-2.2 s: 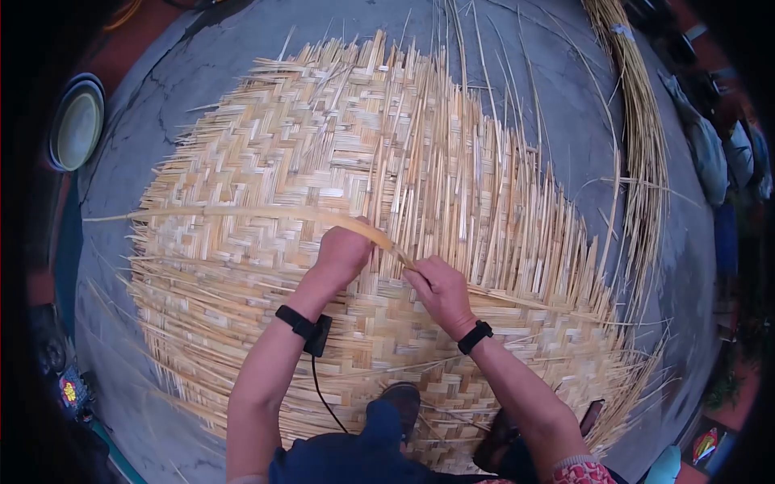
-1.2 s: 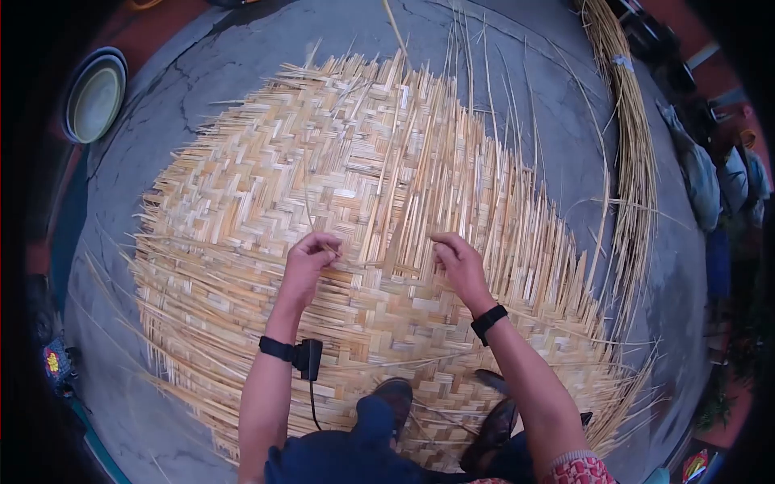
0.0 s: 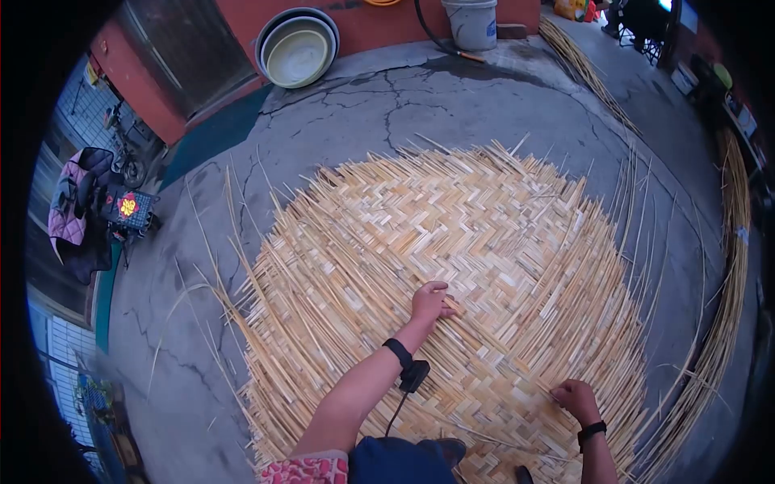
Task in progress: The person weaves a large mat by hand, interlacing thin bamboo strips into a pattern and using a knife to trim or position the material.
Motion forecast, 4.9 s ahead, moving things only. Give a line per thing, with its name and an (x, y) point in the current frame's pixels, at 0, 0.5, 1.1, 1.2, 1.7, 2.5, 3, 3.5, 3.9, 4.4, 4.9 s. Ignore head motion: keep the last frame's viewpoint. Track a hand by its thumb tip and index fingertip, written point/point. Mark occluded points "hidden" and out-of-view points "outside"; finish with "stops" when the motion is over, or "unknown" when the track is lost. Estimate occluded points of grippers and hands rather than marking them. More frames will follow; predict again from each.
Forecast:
long tapered bamboo strip: (490, 339) (495, 343) (536, 387) (558, 402) (593, 430) hidden hidden hidden hidden hidden hidden
thin bamboo strip: hidden hidden hidden hidden hidden outside outside outside outside (625, 446) (586, 351)
left hand: (444, 290)/(447, 284) (455, 296)/(457, 288) (505, 389)/(521, 356) (505, 397)/(522, 364) (497, 371)/(510, 347) unknown
right hand: (554, 393)/(557, 394) (559, 392)/(561, 398) (566, 404)/(565, 416) (584, 430)/(582, 438) (624, 474)/(625, 475) outside outside outside outside (613, 415)/(616, 407) (618, 362)/(620, 360)

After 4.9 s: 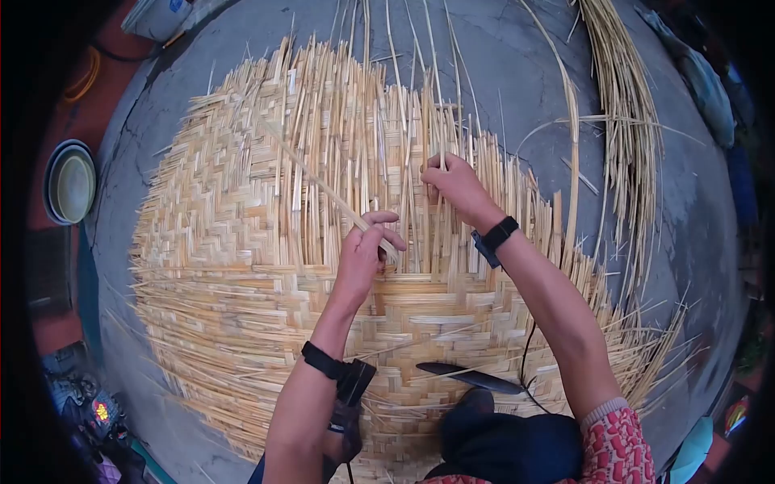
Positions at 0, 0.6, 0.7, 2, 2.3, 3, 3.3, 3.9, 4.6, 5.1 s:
thin bamboo strip: (345, 209) (510, 268) (534, 264) (477, 268) (484, 268) (474, 277) (545, 285) (486, 254) (517, 270) (514, 272)
left hand: (380, 222)/(394, 227) (435, 248)/(425, 229) (464, 254)/(459, 235) (449, 238)/(440, 238) (477, 230)/(476, 228) (447, 304)/(464, 269) (517, 288)/(516, 270) (520, 268)/(513, 277) (490, 272)/(482, 238) (486, 292)/(493, 248)
right hand: (424, 179)/(430, 173) (528, 287)/(520, 271) (533, 277)/(529, 250) (507, 260)/(516, 247) (510, 270)/(514, 265) (504, 272)/(507, 267) (575, 275)/(568, 286) (537, 237)/(537, 236) (561, 262)/(564, 258) (555, 262)/(550, 261)

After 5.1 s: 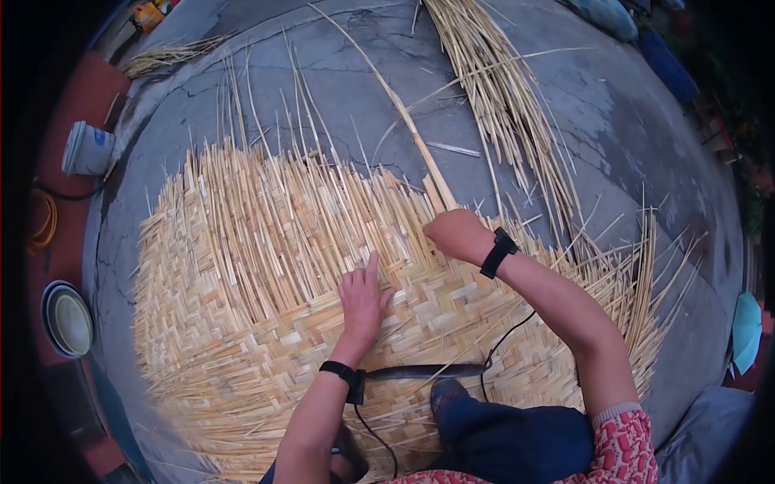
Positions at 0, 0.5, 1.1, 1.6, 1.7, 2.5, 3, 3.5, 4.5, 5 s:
dark metal knife: (424, 371) (424, 371) (424, 371) (424, 371) (424, 371) (424, 371) (424, 371) (424, 371) (412, 376) (408, 381)
thin bamboo strip: (406, 264) (408, 262) (450, 250) hidden hidden hidden hidden hidden hidden hidden
wide flat bamboo strip: (409, 123) (409, 123) (409, 123) (421, 124) (427, 121) (427, 127) (427, 127) (427, 127) (434, 112) (419, 109)
left hand: (391, 292)/(371, 253) (392, 291)/(378, 250) (411, 268)/(429, 243) (447, 254)/(451, 248) (448, 256)/(451, 251) (415, 284)/(415, 263) (410, 311)/(418, 299) (416, 263)/(420, 257) (446, 160)/(441, 147) (458, 186)/(460, 174)
right hand: (442, 239)/(439, 239) (443, 239)/(442, 236) (477, 244)/(478, 243) (463, 194)/(461, 203) (455, 215)/(451, 215) (462, 210)/(470, 201) (427, 236)/(430, 227) (432, 243)/(426, 238) (448, 374)/(444, 369) (433, 371)/(428, 366)

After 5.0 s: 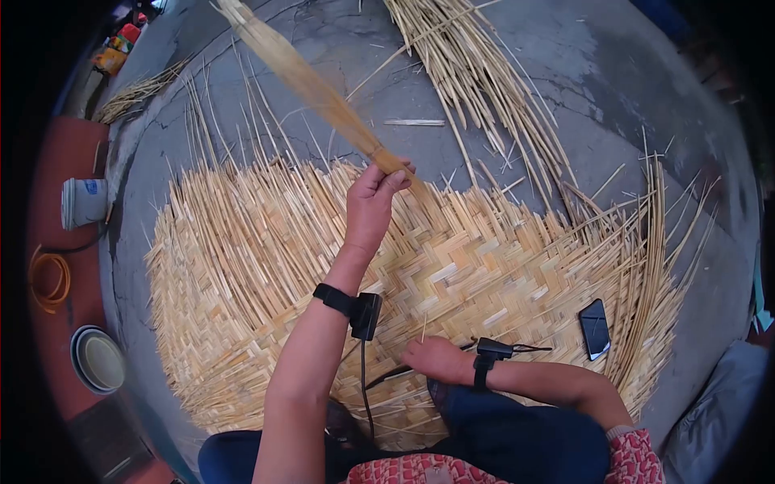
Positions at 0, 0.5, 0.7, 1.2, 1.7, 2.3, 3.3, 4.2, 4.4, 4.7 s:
dark metal knife: (406, 368) (445, 225) (445, 197) (430, 249) (354, 351) stops
wide flat bamboo strip: (327, 103) (316, 71) (347, 73) (292, 136) (332, 201) (358, 215) (307, 266) (272, 304) (280, 306) (277, 312)
left hand: (401, 170)/(404, 155) (400, 157)/(405, 155) (405, 164)/(408, 164) (364, 276)/(375, 270) (294, 271)/(292, 275) (298, 279)/(295, 280) (293, 274)/(292, 263) (251, 308)/(239, 297) (253, 308)/(235, 285) (244, 308)/(247, 302)
right hand: (419, 361)/(412, 356) (463, 246)/(447, 223) (462, 211)/(450, 194) (429, 278)/(409, 251) (370, 299)/(365, 299) (391, 305)/(388, 305) (335, 232)/(333, 220) (324, 265)/(321, 262) (330, 267)/(321, 265) (334, 267)/(326, 257)

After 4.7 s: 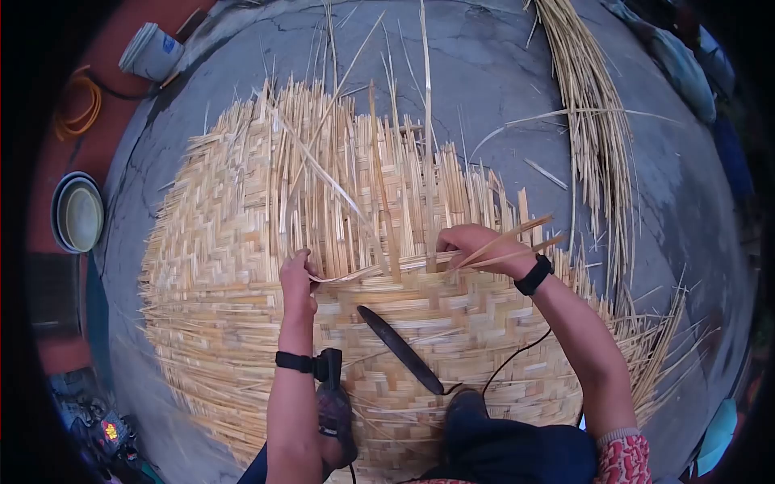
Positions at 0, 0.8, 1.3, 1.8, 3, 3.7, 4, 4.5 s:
wide flat bamboo strip: (351, 276) (326, 289) (327, 282) (344, 265) (344, 265) (344, 265) (344, 265) (379, 264)
left hand: (306, 252)/(308, 247) (212, 293)/(226, 285) (251, 291)/(248, 291) (247, 301)/(252, 308) (381, 199)/(377, 200) (387, 203)/(386, 209) (393, 229)/(390, 231) (385, 246)/(384, 236)
right hand: (449, 263)/(445, 249) (456, 261)/(456, 250) (490, 260)/(490, 253) (394, 227)/(392, 221) (389, 216)/(388, 210) (387, 235)/(391, 225) (392, 230)/(398, 226) (484, 253)/(483, 244)

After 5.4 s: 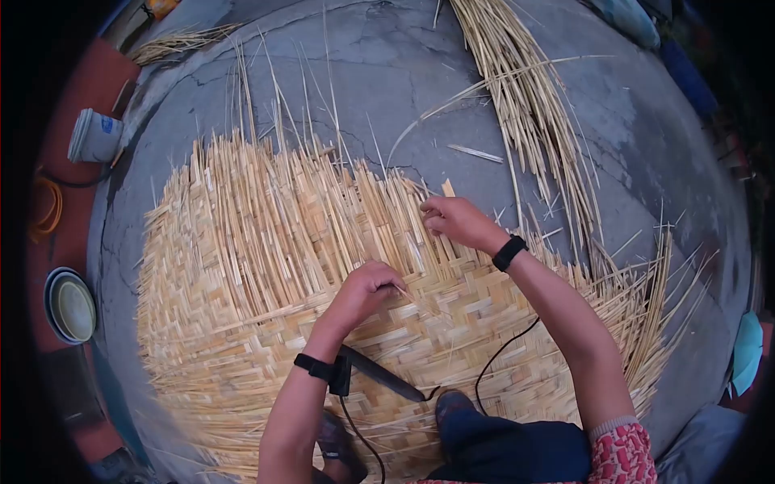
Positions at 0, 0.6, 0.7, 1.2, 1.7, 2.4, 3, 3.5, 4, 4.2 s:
wide flat bamboo strip: (327, 298) (327, 298) (327, 298) (327, 298) (327, 298) (327, 298) (327, 298) (326, 300) (296, 309) (299, 308)
left hand: (396, 291)/(400, 285) (397, 295)/(402, 287) (398, 298)/(403, 289) (410, 265)/(399, 260) (366, 300)/(349, 272) (444, 269)/(452, 239) (448, 261)/(446, 264) (318, 285)/(312, 277) (271, 310)/(267, 301) (286, 301)/(283, 294)
right hand: (425, 224)/(423, 215) (416, 231)/(417, 224) (411, 239)/(419, 229) (408, 257)/(414, 244) (447, 253)/(451, 250) (473, 261)/(479, 252) (464, 234)/(455, 223) (470, 226)/(476, 215) (439, 234)/(439, 225) (440, 233)/(441, 223)

